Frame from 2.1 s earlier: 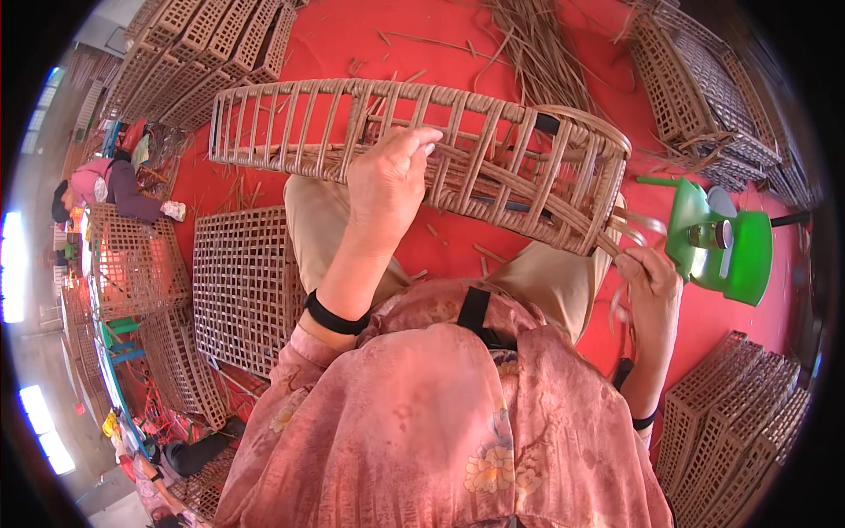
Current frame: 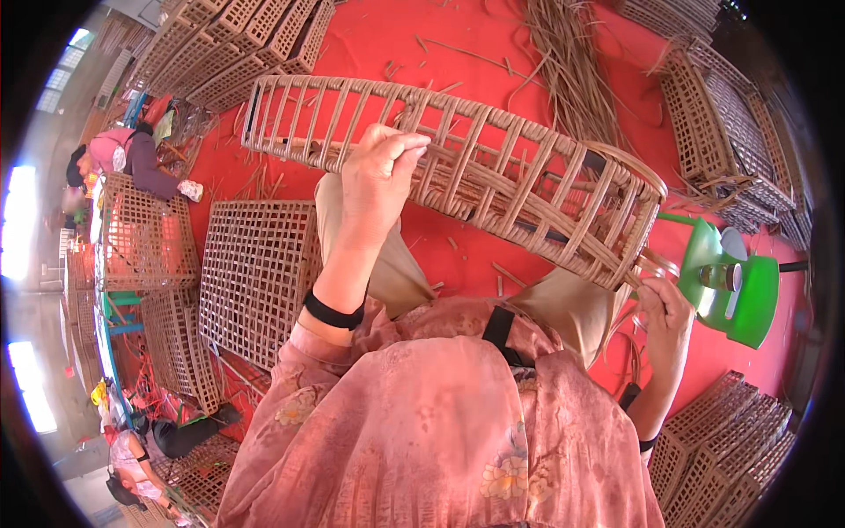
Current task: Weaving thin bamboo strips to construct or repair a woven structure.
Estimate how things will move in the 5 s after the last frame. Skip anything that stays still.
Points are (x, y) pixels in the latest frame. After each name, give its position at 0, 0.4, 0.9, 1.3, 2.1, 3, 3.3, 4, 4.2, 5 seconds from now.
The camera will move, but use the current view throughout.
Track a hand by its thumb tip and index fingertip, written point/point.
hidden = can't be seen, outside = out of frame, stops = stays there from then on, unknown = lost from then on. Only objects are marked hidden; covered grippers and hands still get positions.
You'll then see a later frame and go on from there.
long woven basket frame: (462, 165) (459, 164) (458, 161) (454, 154) (390, 166) (397, 146) (397, 143) (384, 132) (381, 131) (363, 137)
thin bamboo weaving strip: (634, 280) (628, 280) (512, 196) (486, 173) (262, 101) (395, 145) (391, 146) (353, 131) (352, 132) (257, 110)
left hand: (420, 149)/(422, 137) (393, 133)/(404, 111) (394, 143)/(410, 120) (399, 140)/(402, 133) (211, 104)/(211, 95) (357, 134)/(366, 109) (349, 140)/(361, 121) (320, 121)/(324, 103) (318, 123)/(324, 110) (234, 104)/(231, 96)
right hand: (643, 290)/(644, 287) (635, 281)/(638, 280) (628, 274)/(634, 273) (629, 279)/(634, 277) (308, 121)/(313, 92) (419, 154)/(429, 163) (415, 152)/(427, 162) (378, 137)/(394, 144) (378, 137)/(395, 143) (276, 124)/(294, 127)

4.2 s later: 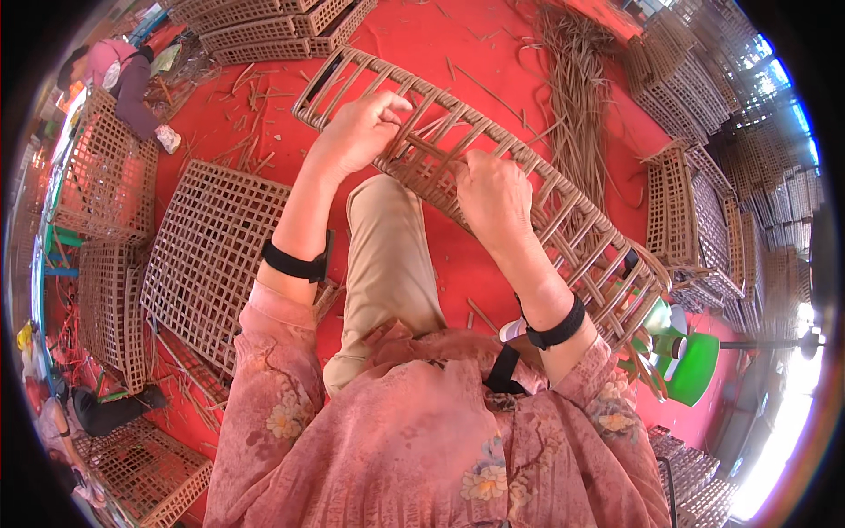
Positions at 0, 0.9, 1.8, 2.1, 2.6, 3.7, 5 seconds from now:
long woven basket frame: (478, 165) (475, 168) (480, 156) (477, 148) (476, 143) (470, 147) (530, 212)
thin bamboo weaving strip: (429, 148) (352, 80) (383, 117) (357, 105) (362, 104) (344, 100) (250, 87)
left hand: (394, 123)/(400, 111) (321, 59)/(320, 48) (354, 97)/(355, 86) (338, 96)/(337, 88) (339, 93)/(329, 72) (316, 100)/(322, 93) (210, 71)/(202, 66)
right hand: (462, 166)/(471, 177) (384, 109)/(391, 120) (401, 125)/(413, 139) (371, 118)/(387, 130) (379, 106)/(390, 114) (375, 111)/(384, 114) (385, 213)/(385, 185)

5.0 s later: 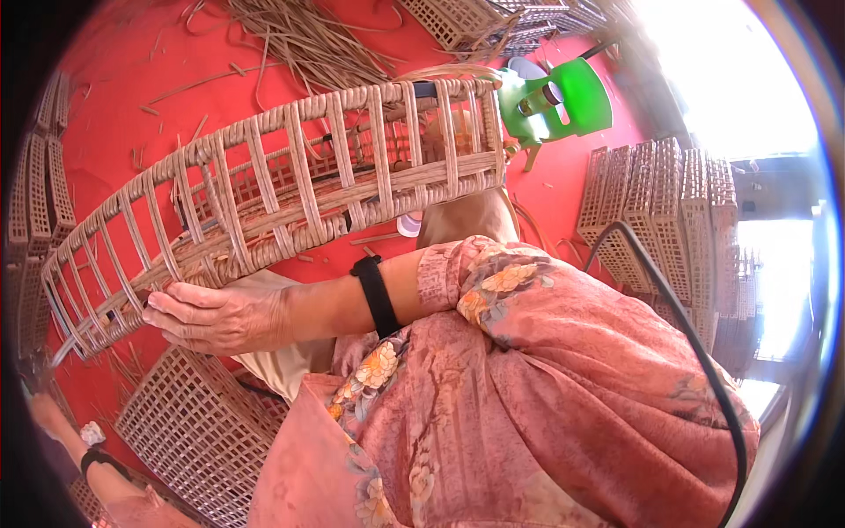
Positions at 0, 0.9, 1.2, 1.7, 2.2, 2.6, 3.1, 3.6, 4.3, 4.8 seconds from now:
long woven basket frame: (277, 185) (351, 157) (377, 150) (374, 156) (392, 150) (389, 153) (384, 151) (389, 146) (387, 143) (379, 154)
thin bamboo weaving strip: (66, 350) (455, 158) (470, 176) (528, 146) (479, 150) (471, 151) (472, 157) (469, 160) (464, 163) (455, 162)
left hand: (46, 388)/(41, 393) (447, 160)/(448, 132) (451, 174)/(443, 146) (447, 180)/(445, 152) (452, 180)/(465, 165) (446, 182)/(461, 168) (450, 176)/(456, 164) (457, 181)/(462, 169) (458, 176)/(447, 176) (447, 163)/(432, 167)
right hand: (205, 332)/(177, 320) (474, 164)/(452, 163) (491, 188)/(479, 198) (542, 136)/(523, 146) (507, 144)/(498, 151) (484, 172)/(485, 148) (476, 168)/(478, 146) (470, 170)/(478, 147) (462, 173)/(473, 148) (459, 168)/(469, 147)

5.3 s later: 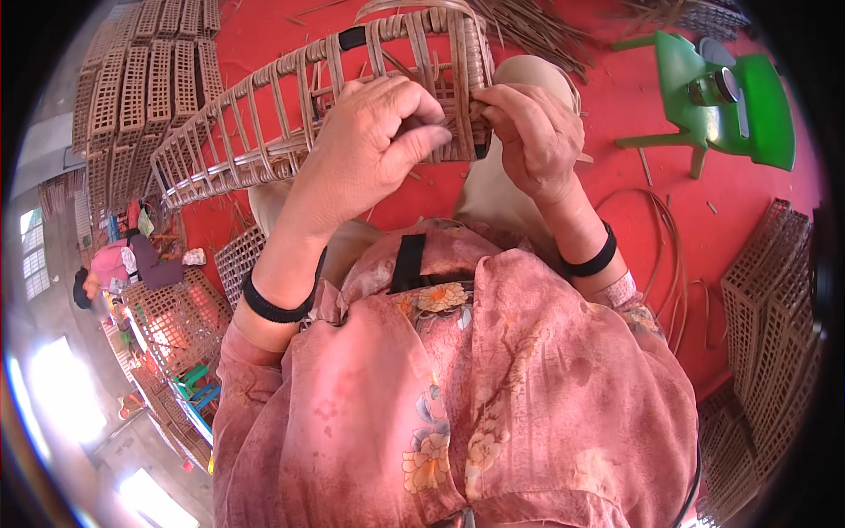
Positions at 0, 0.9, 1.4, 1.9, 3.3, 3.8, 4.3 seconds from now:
long woven basket frame: (314, 108) (315, 113) (313, 122) (313, 128) (299, 137) (307, 137) (310, 141)
thin bamboo weaving strip: (403, 69) (485, 122) (461, 126) (461, 126) (497, 98) (512, 140) (511, 159)
left hand: (442, 126)/(426, 120) (450, 128)/(446, 107) (426, 145)/(434, 121) (419, 143)/(430, 120) (428, 172)/(425, 138) (445, 176)/(427, 163) (447, 197)/(431, 177)
right hand: (480, 106)/(482, 89) (497, 121)/(496, 100) (489, 143)/(480, 118) (478, 129)/(481, 114) (522, 90)/(531, 67) (532, 95)/(537, 80) (488, 205)/(507, 174)

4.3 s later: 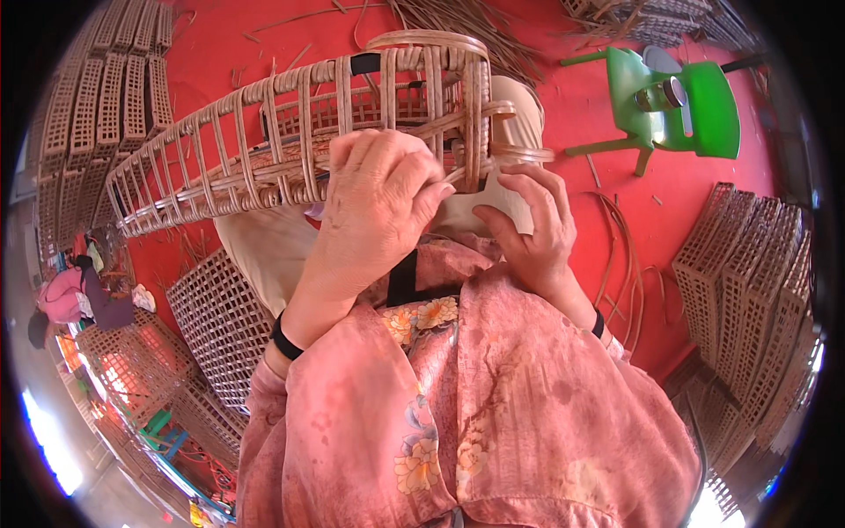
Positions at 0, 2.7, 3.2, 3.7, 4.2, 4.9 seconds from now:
long woven basket frame: (306, 139) (249, 101) (239, 109) (240, 115) (247, 122) (220, 133)
thin bamboo weaving strip: (508, 158) (365, 101) (365, 99) (367, 104) (367, 115) (256, 128)
left hand: (449, 197)/(437, 176) (363, 137)/(335, 100) (364, 127)/(327, 91) (364, 122)/(338, 94) (346, 115)/(338, 106) (234, 142)/(226, 134)
right hand: (480, 205)/(502, 173) (393, 133)/(387, 100) (393, 139)/(390, 97) (399, 141)/(391, 103) (409, 145)/(398, 109) (341, 146)/(322, 123)

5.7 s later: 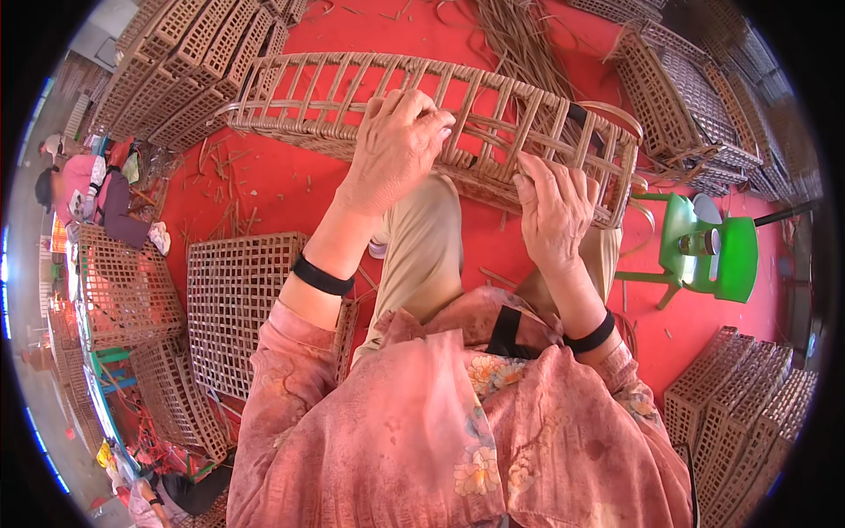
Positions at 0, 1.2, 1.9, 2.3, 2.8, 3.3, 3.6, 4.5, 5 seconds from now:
long woven basket frame: (442, 125) (425, 128) (429, 130) (464, 118) (462, 151) (488, 160) (492, 172) (480, 171) (481, 173)
thin bamboo weaving strip: (478, 129) (459, 143) (474, 138) (419, 83) (409, 137) (384, 155) (387, 197) (302, 211) (289, 140)
left hand: (442, 133)/(446, 123) (444, 130)/(420, 141) (458, 132)/(445, 135) (578, 124)/(556, 119) (569, 178)/(549, 175) (611, 208)/(596, 207) (588, 247)/(593, 225) (273, 215)/(261, 216) (252, 132)/(242, 130)
right hand: (517, 178)/(524, 156) (494, 185)/(493, 153) (496, 166)/(490, 145) (585, 165)/(589, 129) (591, 209)/(590, 175) (629, 214)/(628, 192) (620, 228)/(623, 207) (567, 226)/(590, 189) (564, 223)/(584, 193)

